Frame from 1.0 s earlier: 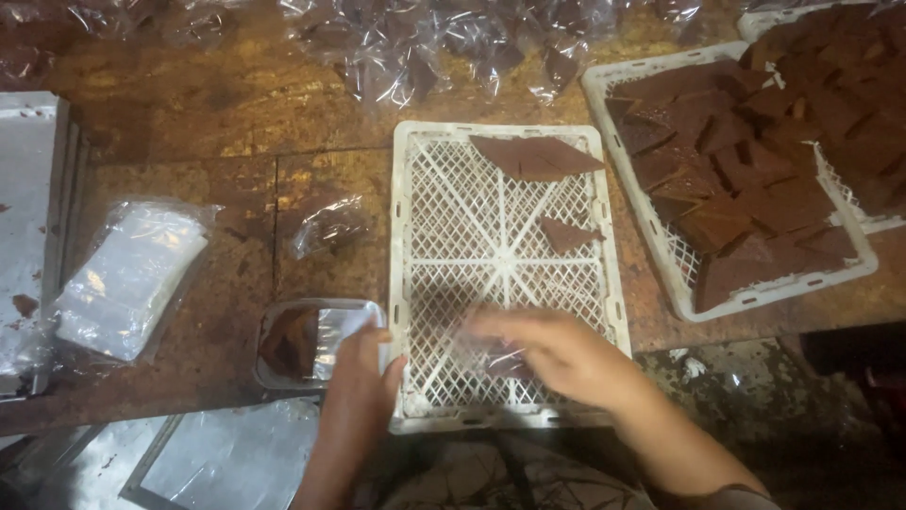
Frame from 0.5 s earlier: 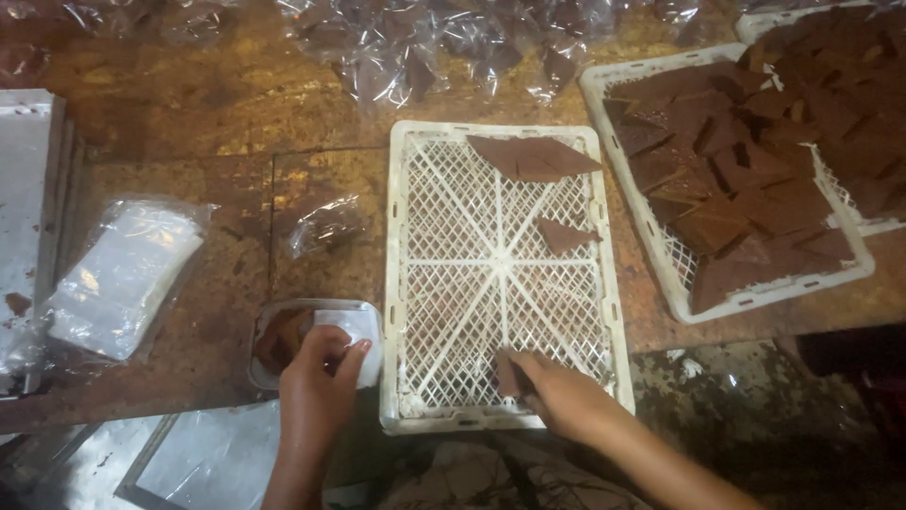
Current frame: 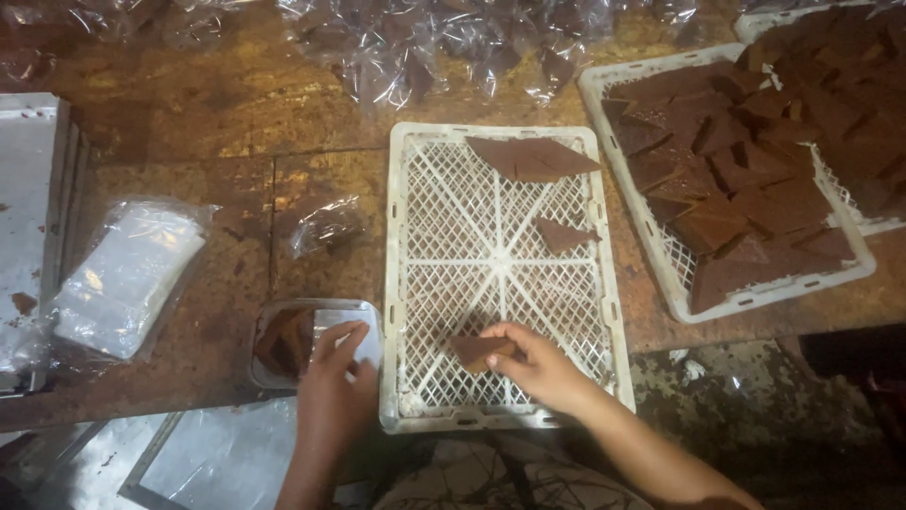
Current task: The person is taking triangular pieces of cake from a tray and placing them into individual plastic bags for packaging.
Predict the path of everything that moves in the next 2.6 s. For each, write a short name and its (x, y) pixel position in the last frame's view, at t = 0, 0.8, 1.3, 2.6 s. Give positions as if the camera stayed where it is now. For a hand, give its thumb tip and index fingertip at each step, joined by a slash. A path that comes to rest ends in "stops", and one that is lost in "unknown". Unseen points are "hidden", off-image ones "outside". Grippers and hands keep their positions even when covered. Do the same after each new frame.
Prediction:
triangular brown cake piece: (478, 348) (399, 346) hidden hidden
small triangular brown cake piece: (563, 237) (563, 237) (563, 237) (482, 145)
large diamond-shaped brown cake piece: (532, 157) (532, 157) (532, 157) (559, 157)
small clear plastic bag: (341, 337) (415, 333) hidden hidden
left hand: (360, 364)/(367, 330) (470, 391)/(491, 338) (376, 372)/(376, 375) (377, 366)/(382, 368)
right hand: (493, 364)/(478, 349) (473, 376)/(470, 393) (565, 226)/(562, 179) (472, 161)/(493, 133)

